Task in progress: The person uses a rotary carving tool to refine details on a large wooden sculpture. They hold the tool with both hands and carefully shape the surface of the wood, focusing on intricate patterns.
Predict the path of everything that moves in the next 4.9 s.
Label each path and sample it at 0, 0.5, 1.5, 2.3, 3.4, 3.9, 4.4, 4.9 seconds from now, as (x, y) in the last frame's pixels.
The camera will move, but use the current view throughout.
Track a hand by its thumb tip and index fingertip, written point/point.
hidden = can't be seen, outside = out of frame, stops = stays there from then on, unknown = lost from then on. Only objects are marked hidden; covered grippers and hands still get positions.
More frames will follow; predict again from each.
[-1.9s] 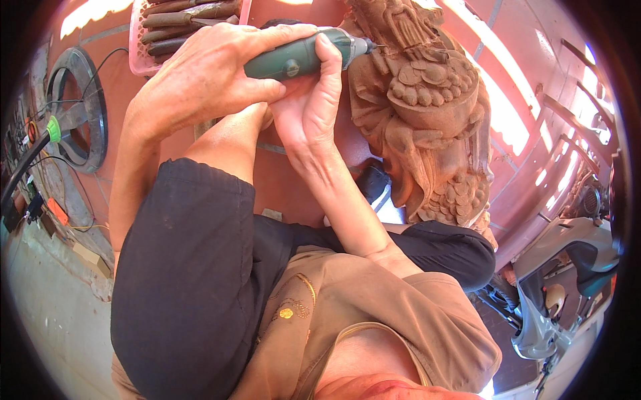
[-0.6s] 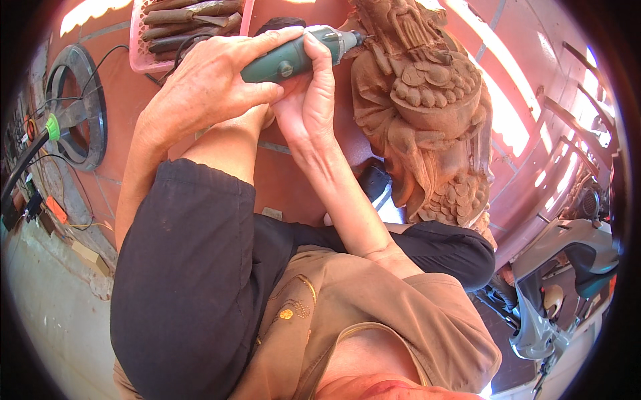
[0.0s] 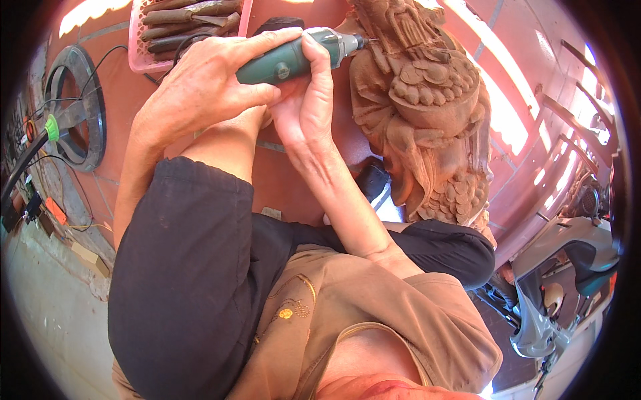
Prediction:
green rotary carving tool: (289, 59) (291, 59) (291, 63) (292, 71) (297, 87) (293, 80) (291, 81) (291, 75)
left hand: (268, 85)/(297, 29) (270, 87)/(299, 30) (266, 87)/(299, 32) (267, 97)/(308, 41) (261, 119)/(306, 60) (265, 111)/(303, 49) (265, 110)/(303, 50) (266, 103)/(301, 44)
right hand: (313, 40)/(290, 32) (313, 39)/(290, 31) (314, 43)/(288, 34) (318, 51)/(292, 42) (319, 70)/(289, 60) (314, 62)/(291, 52) (314, 62)/(289, 55) (311, 57)/(288, 49)

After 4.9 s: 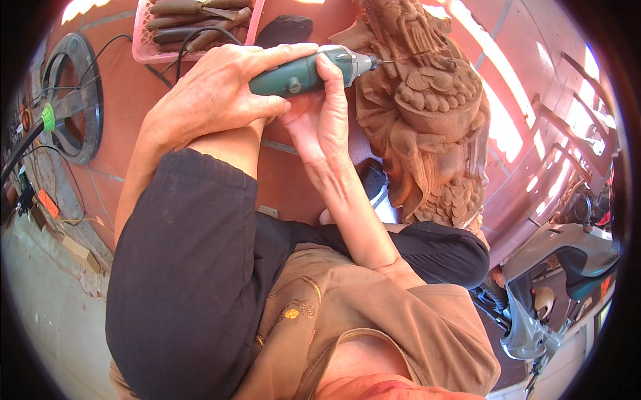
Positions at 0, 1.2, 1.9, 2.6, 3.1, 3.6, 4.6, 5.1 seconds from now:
green rotary carving tool: (301, 74) (283, 65) (282, 67) (278, 70) (259, 79) (279, 67) (280, 66) (285, 67)
left hand: (275, 100)/(314, 44) (263, 96)/(289, 40) (264, 96)/(289, 39) (257, 98)/(283, 44) (240, 111)/(263, 52) (257, 94)/(285, 41) (256, 94)/(288, 40) (262, 92)/(296, 40)
right hand: (323, 57)/(298, 48) (300, 47)/(283, 44) (301, 50)/(284, 45) (295, 52)/(277, 47) (275, 61)/(254, 55) (297, 49)/(278, 43) (299, 49)/(278, 41) (304, 51)/(285, 43)

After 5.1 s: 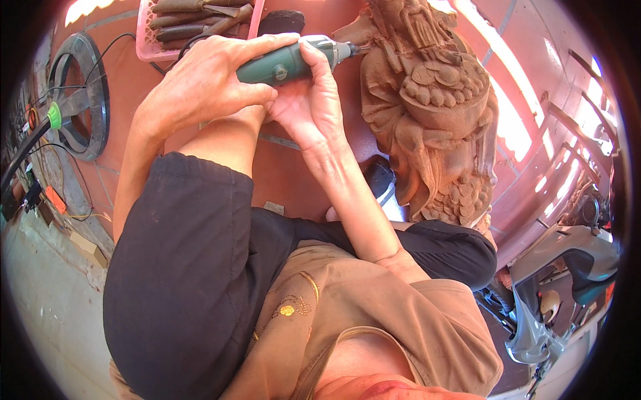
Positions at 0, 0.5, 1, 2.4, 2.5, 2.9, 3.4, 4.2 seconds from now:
green rotary carving tool: (286, 62) (283, 62) (287, 63) (284, 37) (283, 36) (292, 38) (290, 44) (258, 68)
left hand: (264, 87)/(297, 34) (260, 88)/(296, 33) (262, 88)/(296, 38) (262, 70)/(285, 13) (262, 70)/(286, 12) (268, 71)/(290, 15) (267, 72)/(289, 18) (241, 98)/(261, 42)
right hand: (306, 46)/(287, 39) (303, 45)/(284, 36) (306, 47)/(285, 39) (300, 17)/(280, 15) (297, 16)/(276, 13) (305, 20)/(283, 16) (303, 26)/(286, 20) (275, 45)/(254, 45)

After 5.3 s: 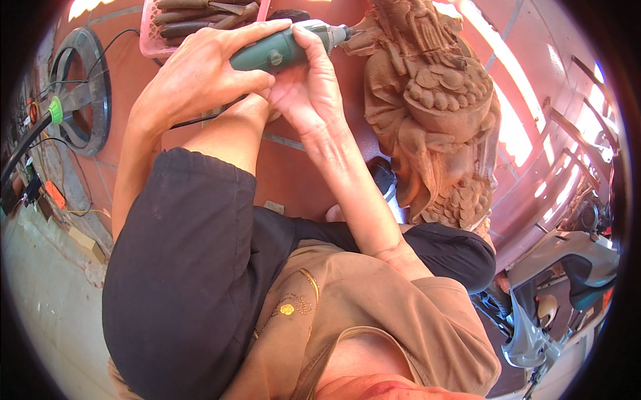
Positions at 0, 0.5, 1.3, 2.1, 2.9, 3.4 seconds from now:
green rotary carving tool: (280, 48) (259, 62) (288, 43) (273, 53) (260, 62) (255, 66)
left hand: (258, 74)/(283, 21) (235, 96)/(262, 35) (263, 70)/(291, 18) (250, 80)/(277, 25) (235, 96)/(261, 36) (235, 95)/(258, 38)
right hand: (299, 28)/(277, 23) (276, 40)/(254, 40) (308, 25)/(287, 19) (291, 33)/(271, 28) (278, 41)/(258, 40) (273, 42)/(251, 42)

